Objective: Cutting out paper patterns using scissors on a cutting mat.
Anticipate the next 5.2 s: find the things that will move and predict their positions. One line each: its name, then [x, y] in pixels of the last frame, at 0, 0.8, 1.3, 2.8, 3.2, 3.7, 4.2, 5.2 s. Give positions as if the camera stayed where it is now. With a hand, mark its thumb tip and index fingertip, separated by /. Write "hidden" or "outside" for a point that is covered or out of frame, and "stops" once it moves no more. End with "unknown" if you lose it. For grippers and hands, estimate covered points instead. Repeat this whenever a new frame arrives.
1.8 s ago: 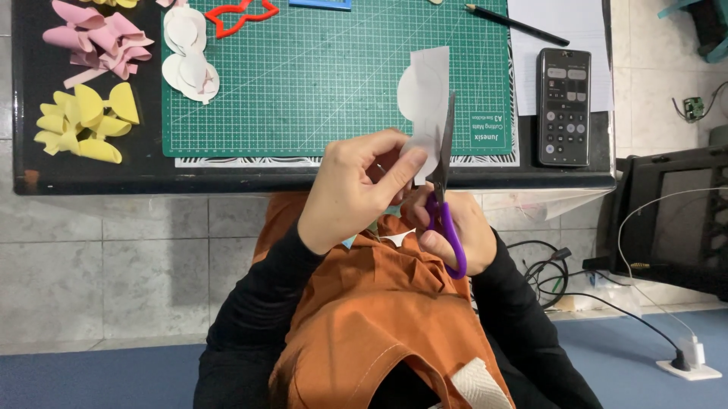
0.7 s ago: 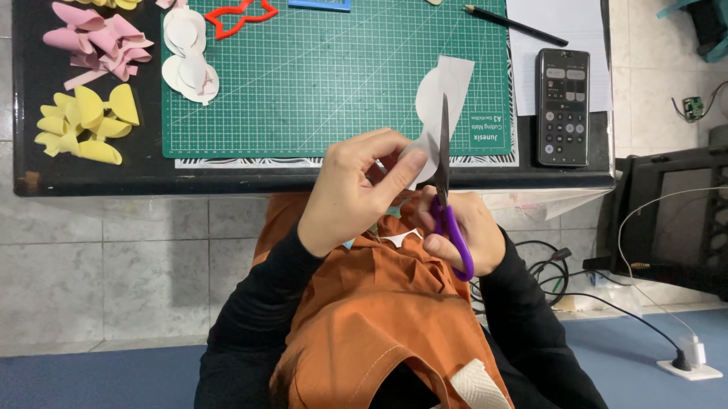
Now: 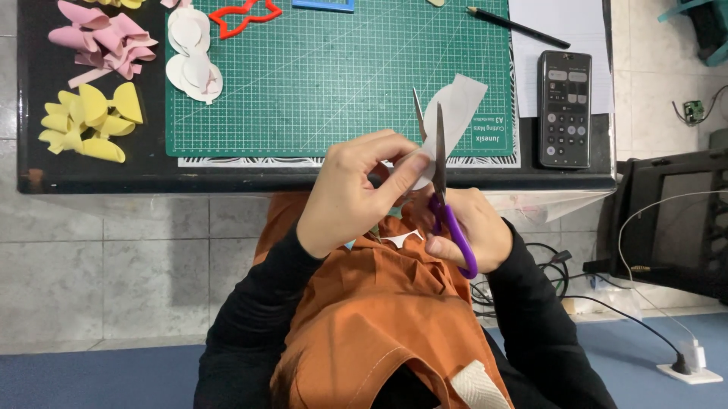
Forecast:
white paper bow pattern: [441, 132] [441, 141] [443, 146] [428, 155] [428, 155] [432, 157] [436, 159] [429, 166]
left hand: [424, 154]/[427, 176] [416, 159]/[423, 177] [416, 159]/[418, 168] [420, 150]/[419, 162] [420, 150]/[419, 162] [419, 146]/[417, 155] [427, 148]/[427, 160] [419, 155]/[416, 164]
right hand: [425, 249]/[429, 230] [431, 248]/[436, 226] [426, 249]/[440, 231] [402, 239]/[414, 231] [399, 234]/[413, 231] [403, 236]/[404, 222] [409, 230]/[400, 225] [410, 235]/[410, 231]

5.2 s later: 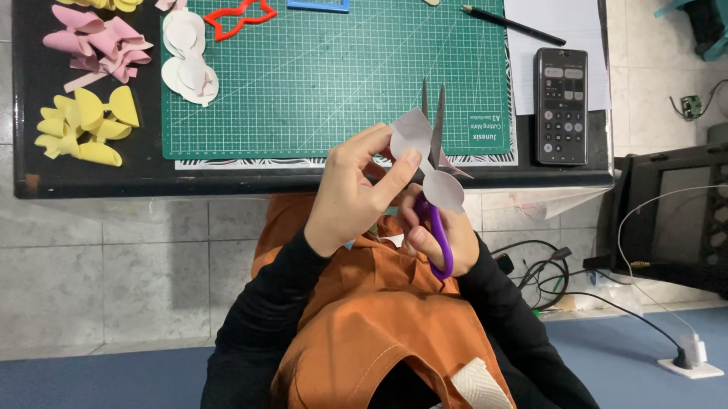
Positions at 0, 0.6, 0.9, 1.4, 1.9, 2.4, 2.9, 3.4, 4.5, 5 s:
white paper bow pattern: [425, 162] [419, 171] [414, 174] [415, 180] [410, 183] [409, 183] [402, 184] [403, 187] [400, 195] [409, 195]
left hand: [415, 152]/[413, 161] [413, 161]/[403, 178] [408, 163]/[395, 180] [414, 161]/[398, 183] [410, 163]/[394, 184] [416, 159]/[401, 184] [411, 159]/[404, 187] [415, 155]/[412, 181] [414, 164]/[407, 189] [416, 153]/[418, 166]
right hand: [408, 233]/[408, 228] [414, 239]/[415, 231] [408, 238]/[419, 247] [409, 240]/[413, 247] [413, 246]/[426, 246] [418, 246]/[425, 235] [422, 256]/[434, 242] [422, 248]/[431, 233] [433, 249]/[446, 234] [420, 250]/[434, 236]

